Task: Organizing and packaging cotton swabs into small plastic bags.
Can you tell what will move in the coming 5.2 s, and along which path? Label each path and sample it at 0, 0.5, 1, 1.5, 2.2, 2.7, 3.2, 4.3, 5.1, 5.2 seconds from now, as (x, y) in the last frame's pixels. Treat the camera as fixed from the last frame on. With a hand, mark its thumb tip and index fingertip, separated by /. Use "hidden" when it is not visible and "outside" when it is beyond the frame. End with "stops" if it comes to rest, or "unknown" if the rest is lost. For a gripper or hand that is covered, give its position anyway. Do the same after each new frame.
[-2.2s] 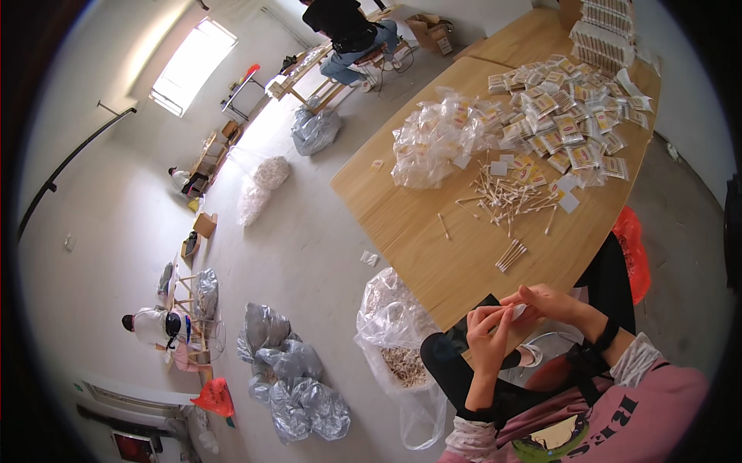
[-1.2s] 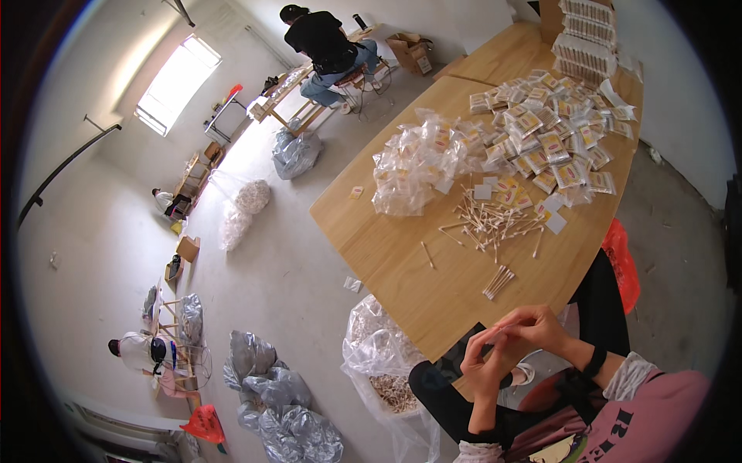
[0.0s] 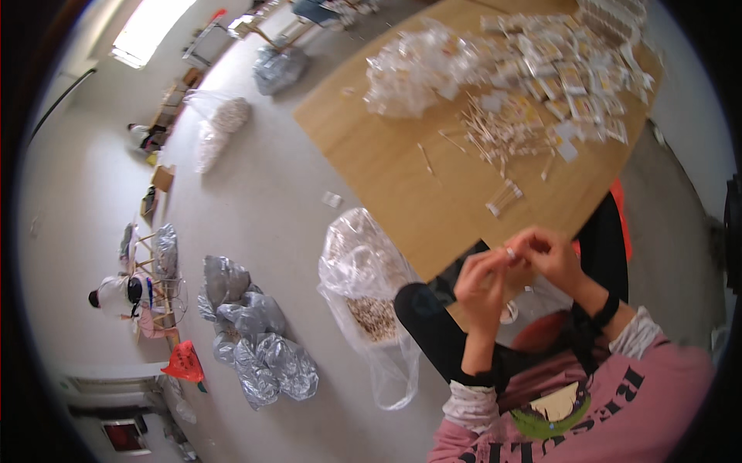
small plastic packet filled with cotton swabs: (508, 255) (502, 260) (500, 264) (506, 271) (519, 347) (510, 357) (530, 359) (528, 325) (493, 271) (493, 270)
left hand: (503, 260)/(502, 253) (486, 267)/(481, 250) (500, 264)/(489, 251) (493, 283)/(486, 267) (505, 347)/(498, 342) (524, 350)/(517, 347) (524, 349)/(522, 348) (509, 331)/(504, 312) (485, 275)/(485, 265) (483, 272)/(484, 262)
right hand: (515, 249)/(512, 247) (516, 252)/(506, 247) (506, 263)/(500, 251) (519, 271)/(515, 261) (529, 333)/(531, 327) (530, 339)/(533, 336) (540, 341)/(545, 338) (546, 309)/(547, 304) (501, 267)/(497, 262) (500, 266)/(496, 260)

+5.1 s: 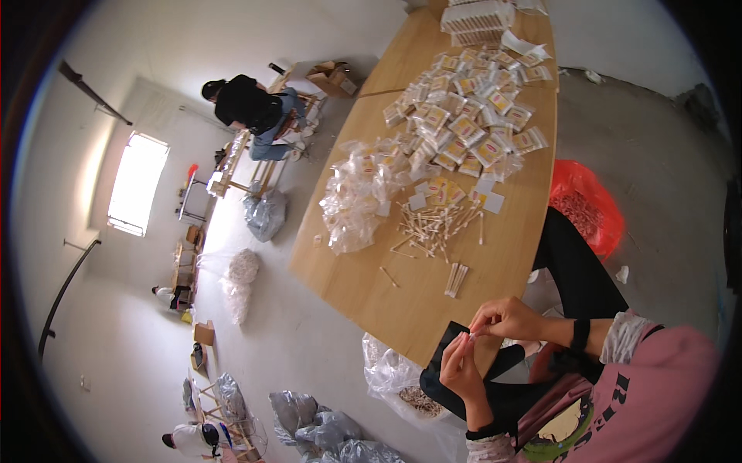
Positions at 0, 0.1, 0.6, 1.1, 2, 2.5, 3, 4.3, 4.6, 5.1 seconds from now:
small plastic packet filled with cotton swabs: (471, 337) (470, 336) (480, 326) (496, 360) (496, 368) (529, 237) (464, 130) hidden hidden hidden
empty clear plastic bag: hidden hidden hidden hidden hidden hidden hidden (499, 414) (459, 444) (466, 447)
left hand: (469, 341)/(465, 333) (467, 339)/(463, 332) (484, 334)/(466, 324) (507, 353)/(484, 348) (507, 363)/(482, 357) (463, 393)/(460, 388) (487, 395)/(497, 398) (497, 417)/(492, 413) (457, 455)/(455, 456) (472, 458)/(471, 448)
right hand: (477, 330)/(473, 327) (474, 331)/(471, 326) (493, 312)/(492, 314) (505, 340)/(502, 334) (500, 356)/(498, 349) (544, 236)/(541, 232) (472, 140)/(472, 137) (500, 421)/(494, 410) (497, 424)/(490, 406) (481, 434)/(464, 423)

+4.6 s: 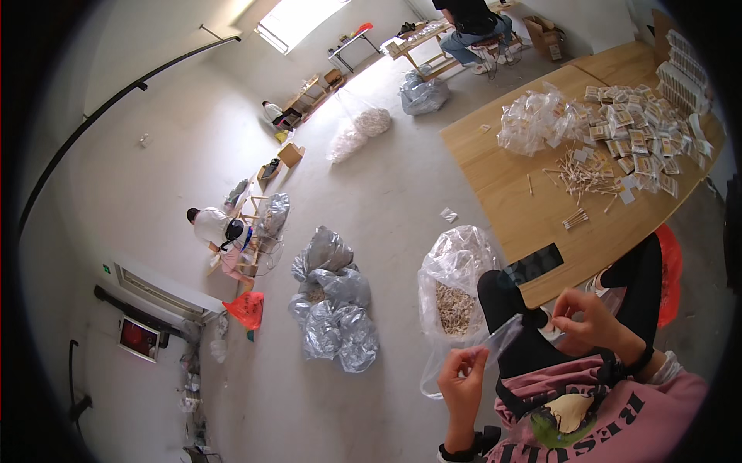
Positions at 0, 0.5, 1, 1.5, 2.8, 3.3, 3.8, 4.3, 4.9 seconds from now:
empty clear plastic bag: (502, 339) (507, 348) (531, 335) (538, 325) (500, 291) (502, 289) (499, 288) (501, 286) (513, 282)
left hand: (489, 351)/(485, 351) (495, 364)/(499, 356) (527, 333)/(529, 337) (535, 331)/(528, 341) (503, 302)/(490, 289) (512, 301)/(495, 280) (507, 308)/(490, 280) (505, 311)/(492, 273) (518, 300)/(510, 260)
right hand: (545, 339)/(551, 320) (529, 338)/(529, 315) (528, 348)/(530, 332) (542, 324)/(547, 318) (630, 342)/(647, 331) (633, 345)/(649, 331) (639, 343)/(655, 328) (648, 342)/(663, 326) (642, 342)/(658, 328)

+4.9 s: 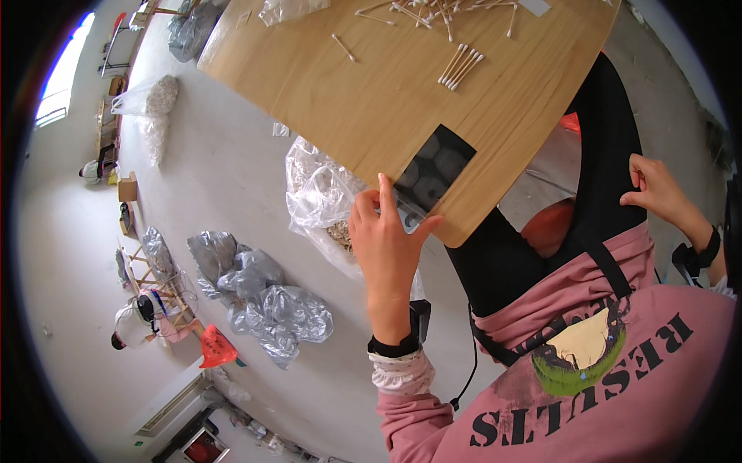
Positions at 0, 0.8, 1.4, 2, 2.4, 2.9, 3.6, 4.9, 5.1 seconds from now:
black patterned flat card: (428, 178) (416, 190) stops
bunch of cotton swabs: (460, 67) (459, 71) (499, 104) (496, 119) (476, 103) (478, 97) (479, 109) (480, 93) (484, 95)
left hand: (429, 219)/(381, 175) (481, 128)/(449, 85) (536, 149)/(481, 106) (528, 163)/(475, 120) (478, 129)/(441, 96) (464, 129)/(460, 120) (480, 132)/(472, 122) (526, 111)/(450, 76) (526, 116)/(451, 83)
right hand: (629, 203)/(646, 184) (487, 80)/(450, 59) (490, 10)/outside (494, 81)/(490, 68) (498, 90)/(494, 84) (511, 76)/(503, 73) (488, 100)/(477, 95) (503, 90)/(489, 72) (507, 90)/(499, 79)

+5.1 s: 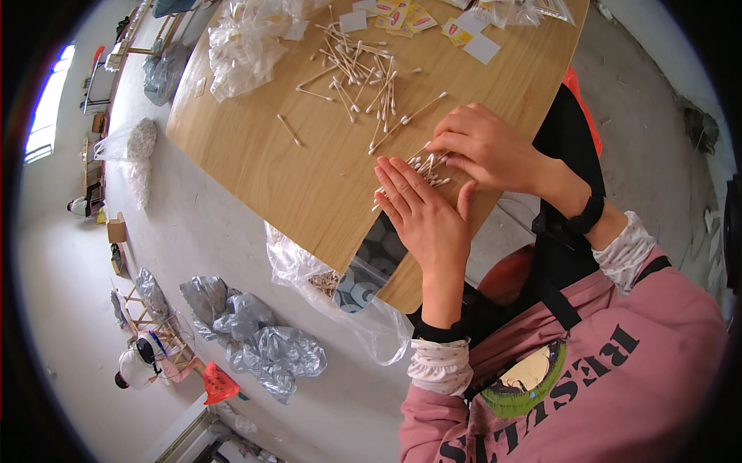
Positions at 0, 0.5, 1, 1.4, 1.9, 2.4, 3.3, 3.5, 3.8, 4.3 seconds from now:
bunch of cotton swabs: (422, 174) (423, 184) (423, 194) (422, 191) (421, 186) (420, 181) (417, 188) stops
right hand: (448, 159)/(439, 150) (487, 108)/(483, 105) (425, 164)/(415, 159) (466, 139)/(452, 133) (461, 138)/(451, 134) (464, 137)/(452, 130) (451, 137)/(428, 120) (461, 132)/(440, 113) (450, 148)/(436, 126) (487, 118)/(476, 116)

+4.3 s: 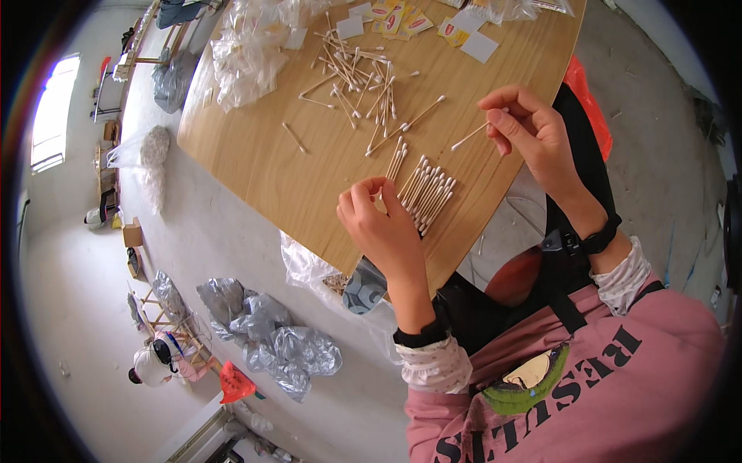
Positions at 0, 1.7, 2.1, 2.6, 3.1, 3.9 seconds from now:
bunch of cotton swabs: (423, 196) (429, 181) (431, 197) (430, 195) (441, 190) (437, 196)
left hand: (390, 184)/(384, 185) (468, 197)/(409, 166) (382, 242)/(350, 217) (373, 243)/(355, 205) (488, 197)/(401, 171) (476, 205)/(395, 186)
right hand: (490, 119)/(479, 117) (507, 79)/(490, 63) (462, 126)/(432, 113) (444, 154)/(409, 135) (487, 111)/(439, 101) (470, 136)/(429, 127)

